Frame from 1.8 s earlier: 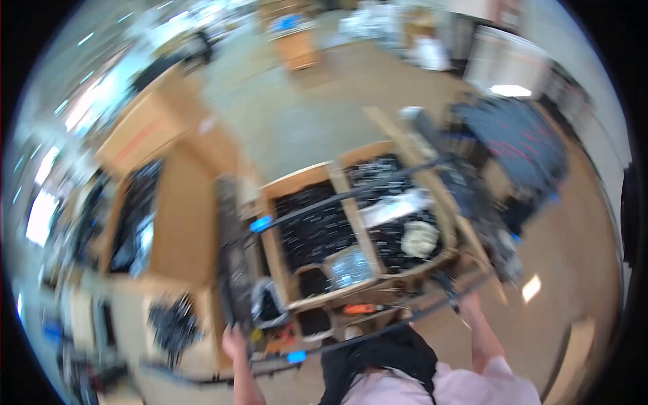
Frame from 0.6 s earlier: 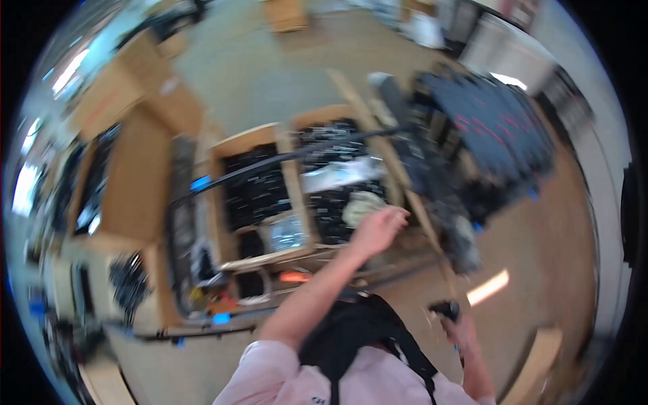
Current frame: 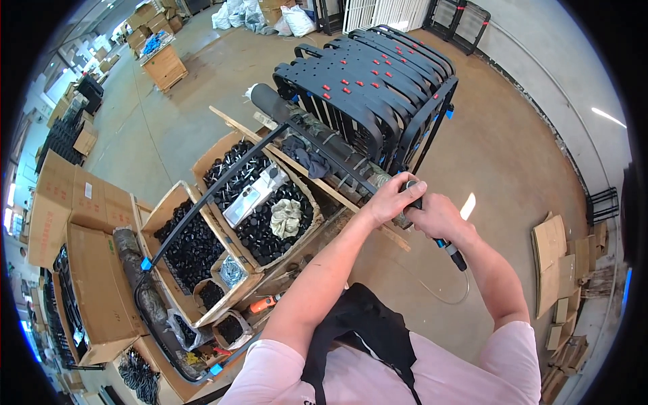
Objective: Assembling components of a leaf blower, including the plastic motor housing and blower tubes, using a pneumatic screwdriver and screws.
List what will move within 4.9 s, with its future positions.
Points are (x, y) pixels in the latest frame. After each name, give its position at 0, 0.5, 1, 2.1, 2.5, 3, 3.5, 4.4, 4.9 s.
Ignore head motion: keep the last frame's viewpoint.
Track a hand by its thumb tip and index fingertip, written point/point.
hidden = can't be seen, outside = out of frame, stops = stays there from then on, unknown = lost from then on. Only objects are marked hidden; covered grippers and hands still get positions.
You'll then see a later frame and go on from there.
black pneumatic screwdriver: (417, 205) (412, 202) (409, 202) (285, 90) (282, 92) (280, 96) (284, 98) (188, 167) (181, 183)
left hand: (424, 184)/(422, 186) (420, 186)/(417, 189) (418, 187)/(417, 191) (278, 73)/(286, 82) (274, 77)/(282, 85) (270, 82)/(279, 88) (272, 81)/(281, 87) (178, 152)/(188, 156) (169, 170)/(179, 173)
right hand: (412, 212)/(424, 223) (407, 213)/(418, 209) (406, 220)/(414, 220) (283, 102)/(294, 109) (283, 102)/(292, 107) (279, 105)/(291, 112) (285, 111)/(287, 111) (188, 178)/(203, 176) (182, 194)/(196, 195)

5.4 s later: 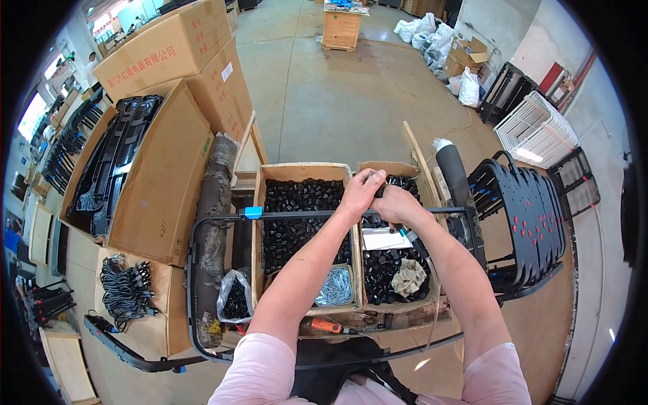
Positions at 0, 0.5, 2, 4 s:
black pneumatic screwdriver: (382, 193) (379, 191) (391, 374) (268, 280)
left hand: (381, 173)/(383, 181) (380, 170)/(384, 179) (400, 370)/(400, 364) (262, 261)/(260, 268)
right hand: (371, 205)/(385, 214) (375, 206)/(380, 211) (389, 387)/(400, 381) (271, 295)/(269, 266)

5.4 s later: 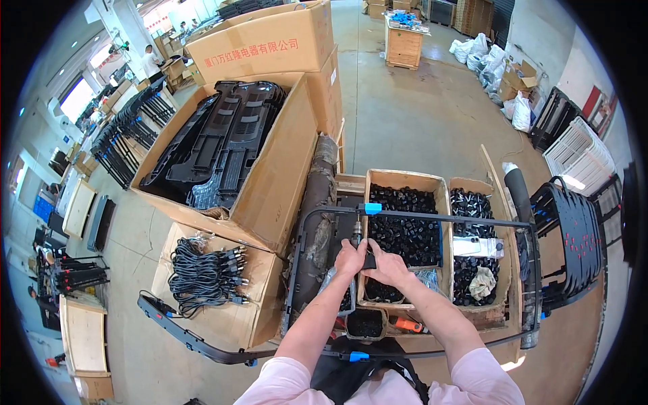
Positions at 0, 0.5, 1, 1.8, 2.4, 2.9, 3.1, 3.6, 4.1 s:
black pneumatic screwdriver: (364, 257) (363, 258) (361, 262) (374, 264) (373, 259) (373, 257) (374, 255) (378, 258) (381, 266)
left hand: (366, 240)/(348, 244) (365, 242)/(346, 246) (363, 248)/(345, 250) (377, 249)/(357, 252) (375, 246)/(355, 246) (376, 241)/(355, 241) (378, 241)/(356, 241) (382, 244)/(361, 244) (383, 250)/(363, 250)
right hand: (364, 273)/(373, 243) (364, 275)/(369, 255) (363, 279)/(368, 260) (380, 280)/(385, 260) (377, 275)/(383, 252) (379, 271)/(384, 250) (378, 272)/(380, 254) (380, 276)/(382, 257) (382, 283)/(383, 262)

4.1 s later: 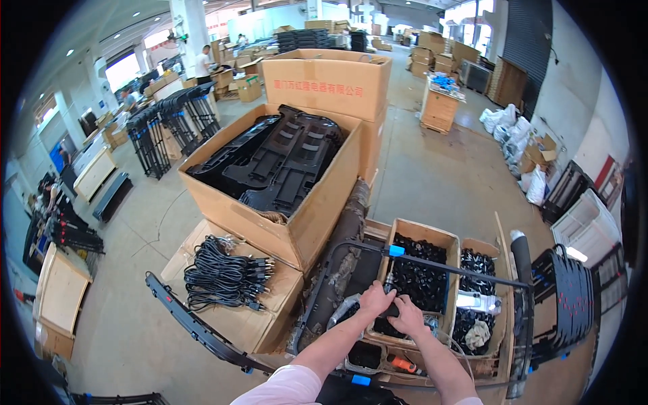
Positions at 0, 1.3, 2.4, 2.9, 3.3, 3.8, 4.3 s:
black pneumatic screwdriver: (391, 305) outside outside outside outside outside outside
left hand: (396, 292)/(377, 289) (339, 398)/(333, 401) (342, 390)/(335, 392) (340, 392)/(333, 393) (338, 396)/(331, 397) (349, 399)/(342, 401) (350, 397)/(341, 398)
right hand: (390, 320)/(394, 301) outside outside/(347, 401) outside outside outside outside

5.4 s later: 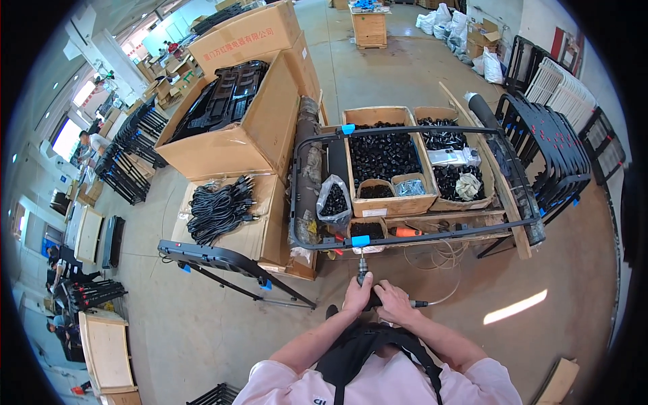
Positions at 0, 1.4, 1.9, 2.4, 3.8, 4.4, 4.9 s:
black pneumatic screwdriver: (372, 296) (479, 237) (473, 231) (481, 227) stops
black threaded knob: hidden hidden hidden hidden (519, 207) (541, 223) (533, 224)
left hand: (368, 274)/(364, 283) (452, 230)/(450, 231) (437, 194)/(436, 186) (434, 193)/(433, 189) (489, 130)/(492, 127) stops
right hand: (379, 307)/(378, 292) (475, 255)/(486, 242) (475, 245)/(481, 234) (489, 211)/(487, 213) (519, 212)/(518, 203) (539, 226)/(542, 220) (532, 228)/(533, 222)

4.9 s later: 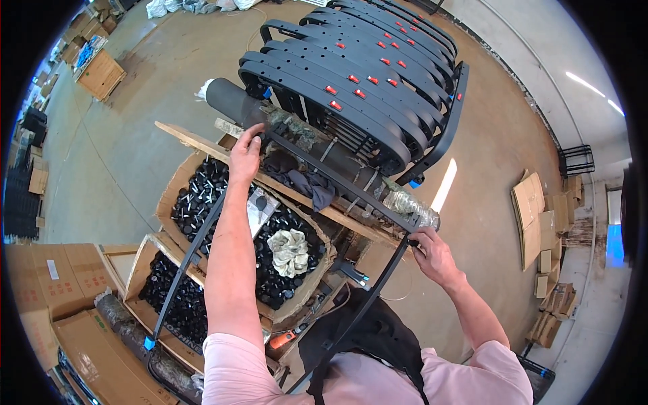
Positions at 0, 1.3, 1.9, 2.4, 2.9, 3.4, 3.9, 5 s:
left hand: (259, 136)/(265, 129) (264, 138)/(262, 130) (266, 138)/(265, 128) (269, 139)/(266, 131) (270, 138)/(261, 122) (274, 138)/(251, 131) (274, 140)/(250, 132) (272, 139)/(263, 133)
right hand: (416, 250)/(413, 239) (406, 241)/(421, 232) (429, 248)/(430, 241) (427, 252)/(428, 243) (410, 243)/(421, 240) (409, 238)/(423, 235) (410, 238)/(427, 238) (409, 246)/(430, 242)

